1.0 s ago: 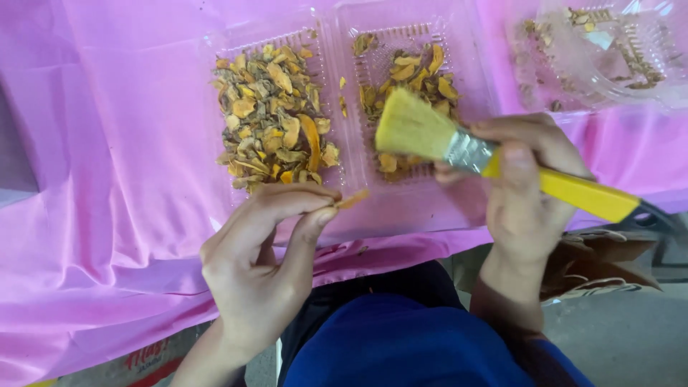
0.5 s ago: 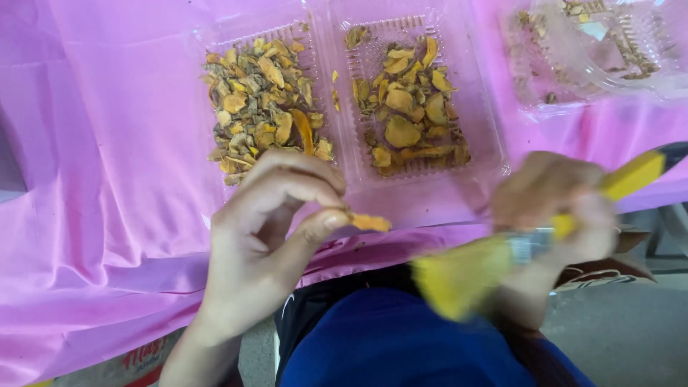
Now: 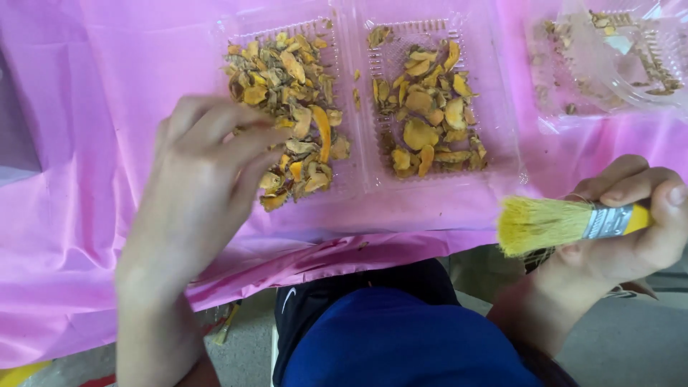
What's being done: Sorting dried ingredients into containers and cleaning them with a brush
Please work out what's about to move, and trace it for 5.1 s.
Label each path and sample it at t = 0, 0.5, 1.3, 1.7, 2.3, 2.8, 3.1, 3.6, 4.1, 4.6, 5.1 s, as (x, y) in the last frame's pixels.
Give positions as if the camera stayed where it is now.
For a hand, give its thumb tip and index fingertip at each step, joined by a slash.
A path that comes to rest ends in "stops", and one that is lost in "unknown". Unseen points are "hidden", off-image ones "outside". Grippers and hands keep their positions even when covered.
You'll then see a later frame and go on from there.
yellow paintbrush: (629, 219) (592, 213) (584, 205) (464, 221) (515, 223) (492, 255) (507, 267) (600, 259) (528, 266) (550, 233) (534, 240)
long curved orange dried slice: (323, 131) (323, 131) (334, 126) (358, 121) (372, 161) (390, 188) (386, 295) (459, 128) stops
left hand: (279, 155)/(287, 133) (250, 167)/(250, 161) (292, 109)/(305, 115) (327, 162)/(327, 148) (351, 194)/(347, 184) (356, 218)/(358, 200) (361, 269)/(367, 257) (367, 151)/(380, 117) (360, 124)/(373, 103) (324, 120)/(330, 111) (358, 100)/(350, 113)
right hand: (670, 185)/(611, 205) (620, 183)/(570, 201) (614, 182)/(557, 185) (501, 224)/(464, 185) (531, 248)/(509, 222) (488, 261)/(530, 253) (539, 259)/(508, 256) (570, 253)/(632, 249) (553, 256)/(551, 230) (574, 216)/(554, 202) (560, 224)/(536, 209)

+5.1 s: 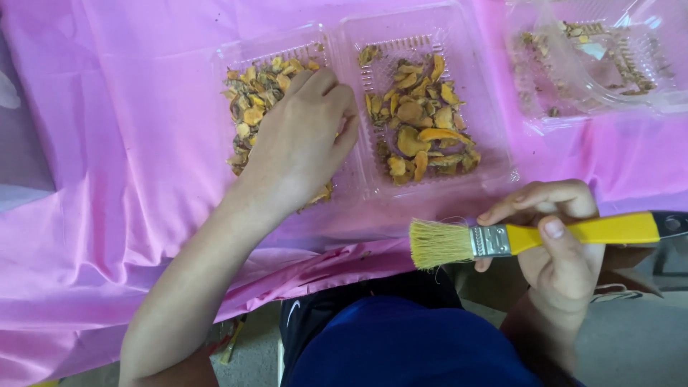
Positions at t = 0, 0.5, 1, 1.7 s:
yellow paintbrush: (523, 238) (519, 234) (525, 219) (544, 244)
tan dried slice: (292, 122) (292, 122) (327, 170) (390, 255)
left hand: (350, 114)/(344, 126) (284, 156)/(286, 124) (314, 163)/(345, 165) (368, 251)/(372, 249)
right hand: (546, 221)/(524, 208) (536, 215)/(515, 205) (551, 220)/(534, 192) (546, 250)/(502, 245)

